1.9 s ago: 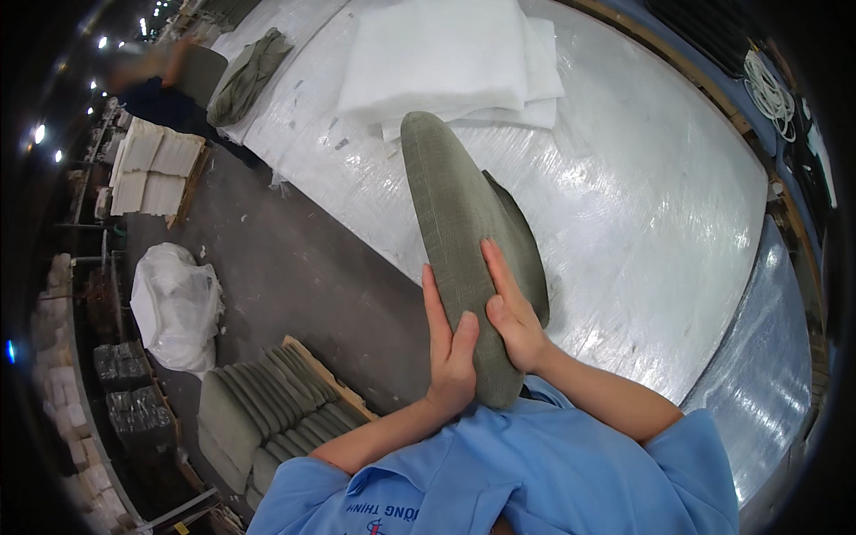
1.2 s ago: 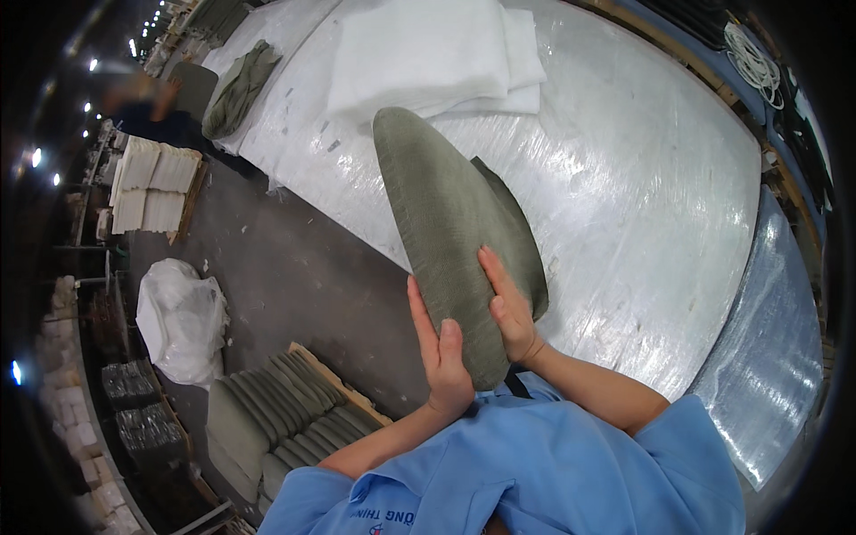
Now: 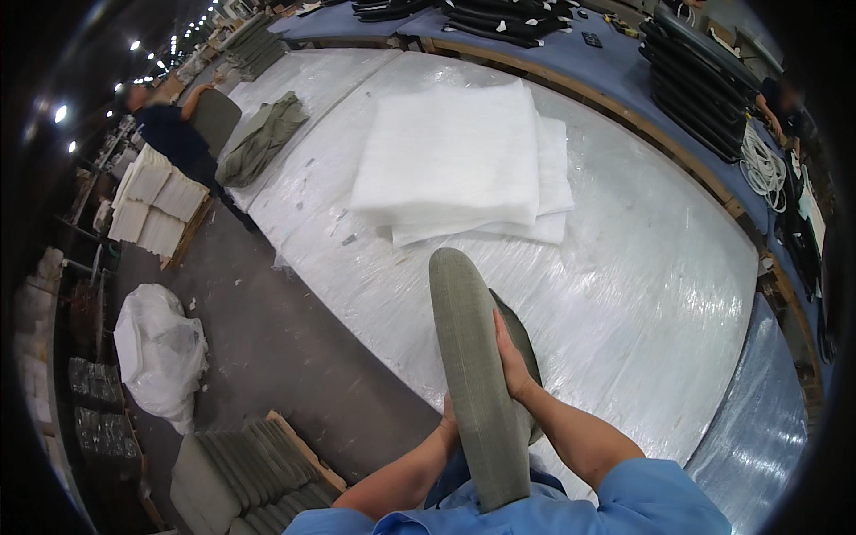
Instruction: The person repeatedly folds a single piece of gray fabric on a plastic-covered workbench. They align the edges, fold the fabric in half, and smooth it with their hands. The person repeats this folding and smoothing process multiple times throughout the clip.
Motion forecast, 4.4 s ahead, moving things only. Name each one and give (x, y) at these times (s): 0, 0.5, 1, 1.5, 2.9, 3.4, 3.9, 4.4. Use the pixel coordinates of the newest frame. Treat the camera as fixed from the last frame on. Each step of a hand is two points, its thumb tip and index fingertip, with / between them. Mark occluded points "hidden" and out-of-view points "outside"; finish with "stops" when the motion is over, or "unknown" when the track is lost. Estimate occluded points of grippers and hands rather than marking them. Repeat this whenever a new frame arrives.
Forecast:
gray-green fabric cushion cover: (479, 377) (485, 373) (476, 364) (496, 346) (513, 386) (522, 344) (520, 322) (533, 309)
left hand: (458, 372)/(491, 372) (487, 366)/(506, 371) (434, 252)/(441, 226) (460, 267)/(477, 259) (461, 331)/(466, 246) (533, 313)/(501, 258) (538, 204)/(512, 188) (544, 160)/(558, 176)
right hand: (499, 329)/(496, 310) (499, 336)/(499, 315) (484, 263)/(467, 232) (509, 282)/(488, 275) (587, 396)/(557, 279) (531, 350)/(549, 297) (534, 357)/(555, 301) (573, 305)/(587, 263)

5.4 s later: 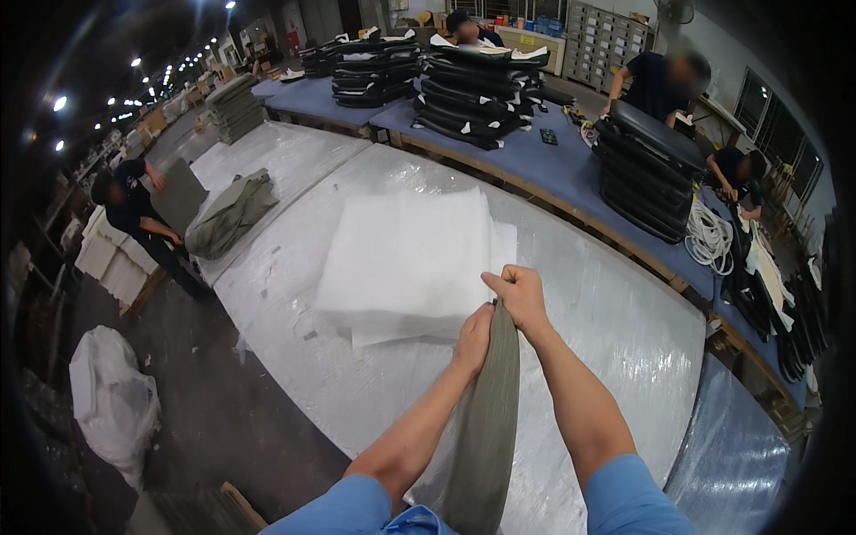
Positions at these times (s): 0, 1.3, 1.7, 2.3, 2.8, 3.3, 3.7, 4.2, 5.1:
gray-green fabric cushion cover: (490, 417) (499, 406) (487, 410) (489, 420) (482, 413) (473, 401) (441, 424) (442, 427) (432, 410)
left hand: (486, 306)/(496, 318) (485, 280)/(483, 293) (473, 286)/(480, 294) (488, 309)/(497, 333) (463, 301)/(481, 315) (465, 285)/(476, 296) (357, 317)/(377, 313) (337, 445)/(351, 426) (426, 495)/(394, 455)
right hand: (484, 277)/(505, 296) (533, 306)/(520, 325) (521, 288)/(514, 307) (489, 287)/(507, 302) (532, 294)/(541, 280) (530, 464)/(519, 458) (523, 485)/(513, 462) (445, 383)/(450, 386) (434, 298)/(458, 280)

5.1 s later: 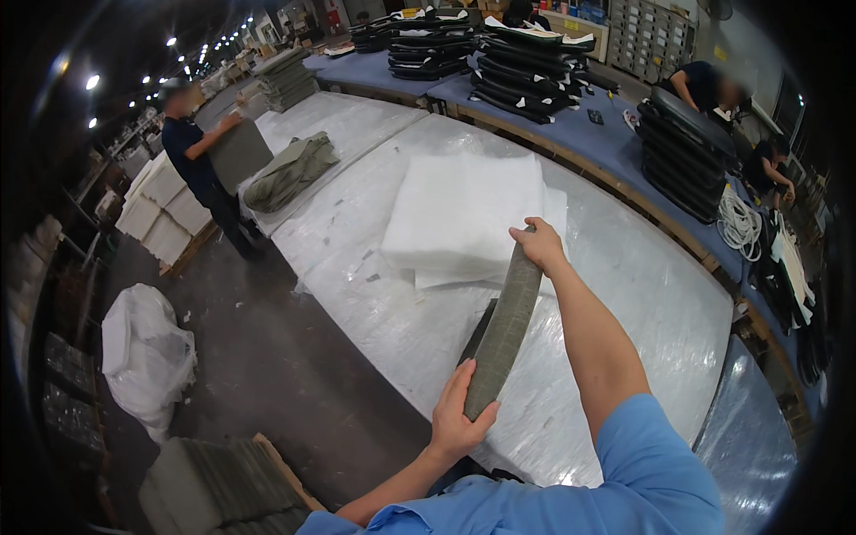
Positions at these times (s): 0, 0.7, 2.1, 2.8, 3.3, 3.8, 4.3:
gray-green fabric cushion cover: (504, 328) (499, 396) (451, 405) (458, 401) (468, 390) (486, 379) (479, 375)
left hand: (496, 406)/(470, 363) (532, 460)/(493, 406) (434, 421)/(446, 381) (440, 431)/(438, 384) (458, 451)/(466, 405) (459, 457)/(478, 416) (454, 430)/(467, 382)
right hand: (509, 231)/(528, 221) (577, 259)/(526, 279) (465, 418)/(451, 369) (471, 384)/(483, 342) (484, 377)/(495, 339) (518, 249)/(515, 258) (528, 236)/(520, 268)

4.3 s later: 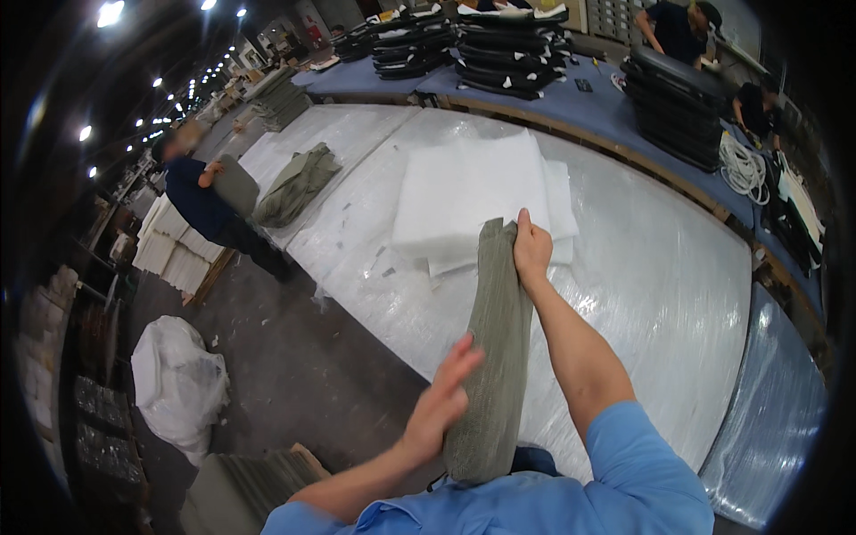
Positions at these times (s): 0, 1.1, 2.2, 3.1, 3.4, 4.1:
gray-green fabric cushion cover: (495, 350) (496, 359) (515, 357) (525, 360) (517, 359) (533, 360)
left hand: (468, 398)/(476, 350) (486, 227)/(504, 240) (507, 231)/(518, 243) (534, 224)/(528, 228) (514, 198)/(520, 219) (533, 217)/(555, 253)
right hand: (521, 206)/(519, 240) (505, 204)/(519, 227) (526, 199)/(535, 228) (557, 239)/(542, 246) (544, 244)/(527, 257) (572, 234)/(566, 244)

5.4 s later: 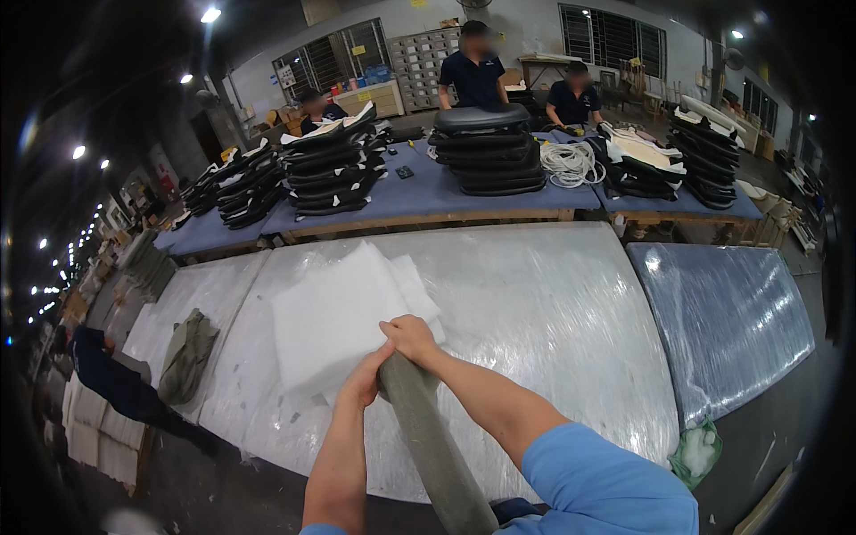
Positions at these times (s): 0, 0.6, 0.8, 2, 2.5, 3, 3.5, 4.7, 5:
gray-green fabric cushion cover: (431, 441) (429, 434) (430, 436) (439, 406) (431, 436) (459, 444) (454, 438) (451, 427) (447, 427)
left hand: (389, 338)/(402, 346) (394, 340)/(402, 349) (387, 336)/(399, 345) (373, 315)/(382, 326) (382, 333)/(396, 346) (409, 335)/(422, 346) (401, 333)/(413, 343) (389, 340)/(395, 341) (389, 337)/(399, 341)
right hand: (382, 323)/(394, 336) (445, 368)/(451, 368) (477, 432)/(477, 431) (475, 475)/(490, 399) (455, 491)/(456, 420) (435, 416)/(436, 359) (402, 386)/(409, 322) (409, 316)/(415, 328) (410, 317)/(416, 330)

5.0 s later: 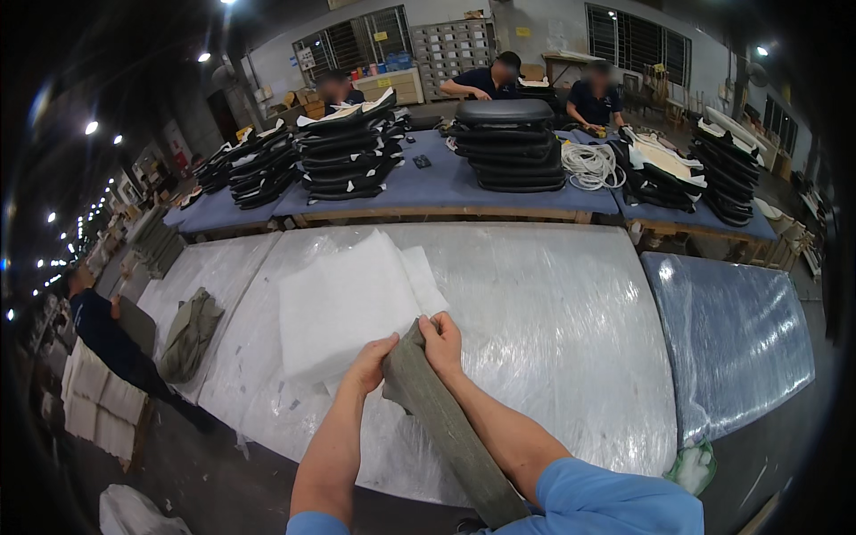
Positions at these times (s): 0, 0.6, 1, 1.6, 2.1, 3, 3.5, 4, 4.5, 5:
gray-green fabric cushion cover: (449, 428) (446, 427) (452, 435) (454, 432) (460, 438) (487, 483) (480, 512) (486, 518) (490, 529) (481, 492)
left hand: (397, 333)/(407, 337) (391, 341)/(385, 332) (392, 335)/(403, 348) (391, 336)/(405, 349) (404, 319)/(417, 328) (356, 500)/(370, 506) (401, 511)/(410, 524) (413, 492)/(410, 511) (406, 485)/(411, 501) (332, 518)/(367, 513)
right hand: (420, 315)/(426, 328) (404, 311)/(412, 329) (391, 313)/(412, 327) (394, 314)/(409, 314) (401, 377)/(415, 322) (525, 440)/(515, 446) (539, 478)/(546, 489) (526, 459)/(548, 475) (530, 445)/(543, 459) (614, 440)/(569, 455)

